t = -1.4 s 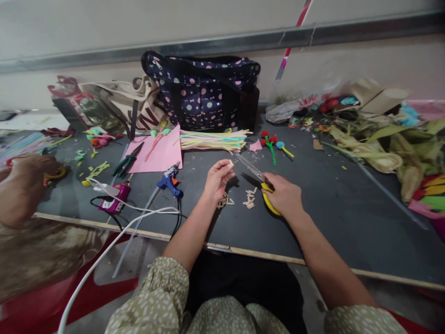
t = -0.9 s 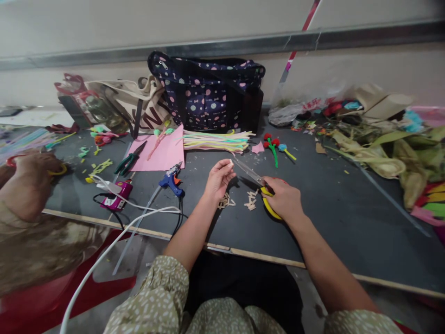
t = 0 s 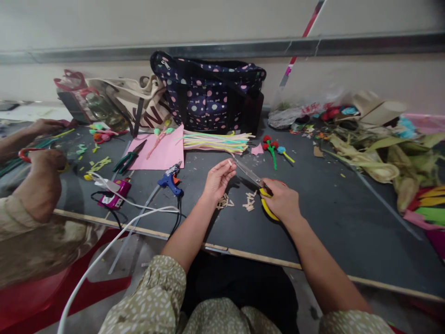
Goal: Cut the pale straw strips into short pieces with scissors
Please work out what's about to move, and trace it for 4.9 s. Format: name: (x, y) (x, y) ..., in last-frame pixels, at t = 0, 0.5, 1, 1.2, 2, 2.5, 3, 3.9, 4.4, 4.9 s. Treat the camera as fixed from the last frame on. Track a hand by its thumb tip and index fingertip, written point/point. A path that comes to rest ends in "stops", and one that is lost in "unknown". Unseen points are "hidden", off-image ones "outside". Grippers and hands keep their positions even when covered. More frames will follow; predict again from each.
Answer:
short pale straw strip: (232, 161) (231, 162) (231, 163) (232, 164) (233, 165) (235, 165) (234, 165) (252, 189) hidden hidden
left hand: (231, 164)/(230, 161) (230, 165)/(230, 162) (234, 166)/(233, 165) (235, 167)/(234, 168) (238, 168)/(236, 173) (237, 167)/(237, 169) (235, 167)/(234, 169) (250, 188)/(253, 189) (251, 192)/(256, 192) (256, 189)/(254, 188)

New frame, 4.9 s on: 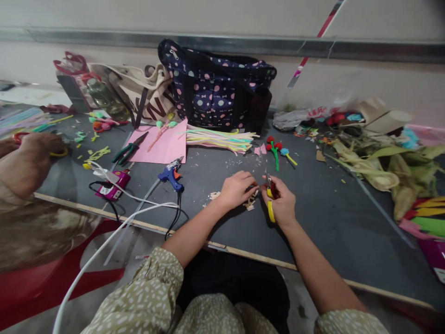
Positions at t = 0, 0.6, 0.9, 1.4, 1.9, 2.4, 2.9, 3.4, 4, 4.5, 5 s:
scissors with yellow and red handles: (269, 187) (270, 182) (264, 184) (262, 184) (262, 184) (262, 184) (267, 180) (270, 181) (266, 182) (262, 183) (261, 183)
short pale straw strip: (255, 190) (247, 168) (239, 163) (239, 162) stops
left hand: (258, 188)/(256, 188) (248, 170)/(249, 172) (240, 165)/(240, 164) (240, 165)/(239, 167) (240, 165)/(239, 166) (240, 165)/(240, 165) (239, 163)/(239, 164) (238, 163)/(237, 165) (238, 163)/(233, 165) stops
right hand: (262, 189)/(265, 178) (267, 188)/(268, 178) (266, 191)/(264, 180) (267, 190)/(262, 181) (266, 191)/(262, 181) (266, 191)/(261, 183) (269, 189)/(268, 179) (272, 188)/(270, 179) (269, 191)/(266, 180) (267, 188)/(263, 179) (265, 189)/(263, 180)

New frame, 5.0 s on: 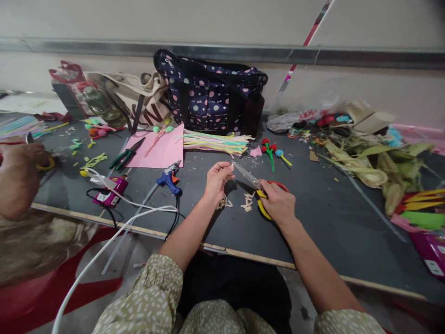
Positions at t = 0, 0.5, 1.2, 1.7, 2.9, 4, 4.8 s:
scissors with yellow and red handles: (258, 185) (266, 184) (267, 181) (268, 182) (268, 182) (269, 180) (265, 181)
short pale straw strip: (232, 164) (229, 163) (239, 187) hidden hidden hidden hidden
left hand: (234, 167)/(229, 166) (229, 167)/(230, 163) (237, 188)/(241, 188) (228, 188)/(237, 192) (246, 192)/(248, 194) (241, 171)/(239, 167) (229, 165)/(221, 150)
right hand: (262, 190)/(259, 182) (271, 190)/(269, 181) (270, 190)/(270, 183) (270, 190)/(270, 183) (270, 189)/(269, 183) (270, 188)/(271, 175) (270, 188)/(269, 174)

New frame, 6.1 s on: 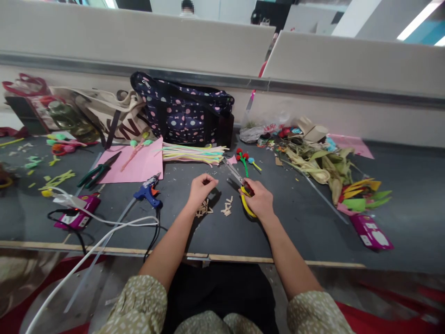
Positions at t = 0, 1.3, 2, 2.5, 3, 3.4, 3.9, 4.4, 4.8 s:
scissors with yellow and red handles: (243, 185) (238, 188) (234, 191) (232, 191) (232, 192) (232, 191) (233, 192) (235, 191) (237, 188)
short pale straw strip: (216, 181) (212, 172) stops
left hand: (218, 181)/(214, 185) (211, 176)/(209, 170) stops
right hand: (242, 191)/(244, 181) (238, 194)/(238, 183) (236, 199)/(235, 185) (234, 199)/(234, 186) (234, 200)/(233, 187) (234, 200)/(233, 187) (235, 200)/(233, 188) (238, 197)/(237, 186) (239, 196)/(240, 185)

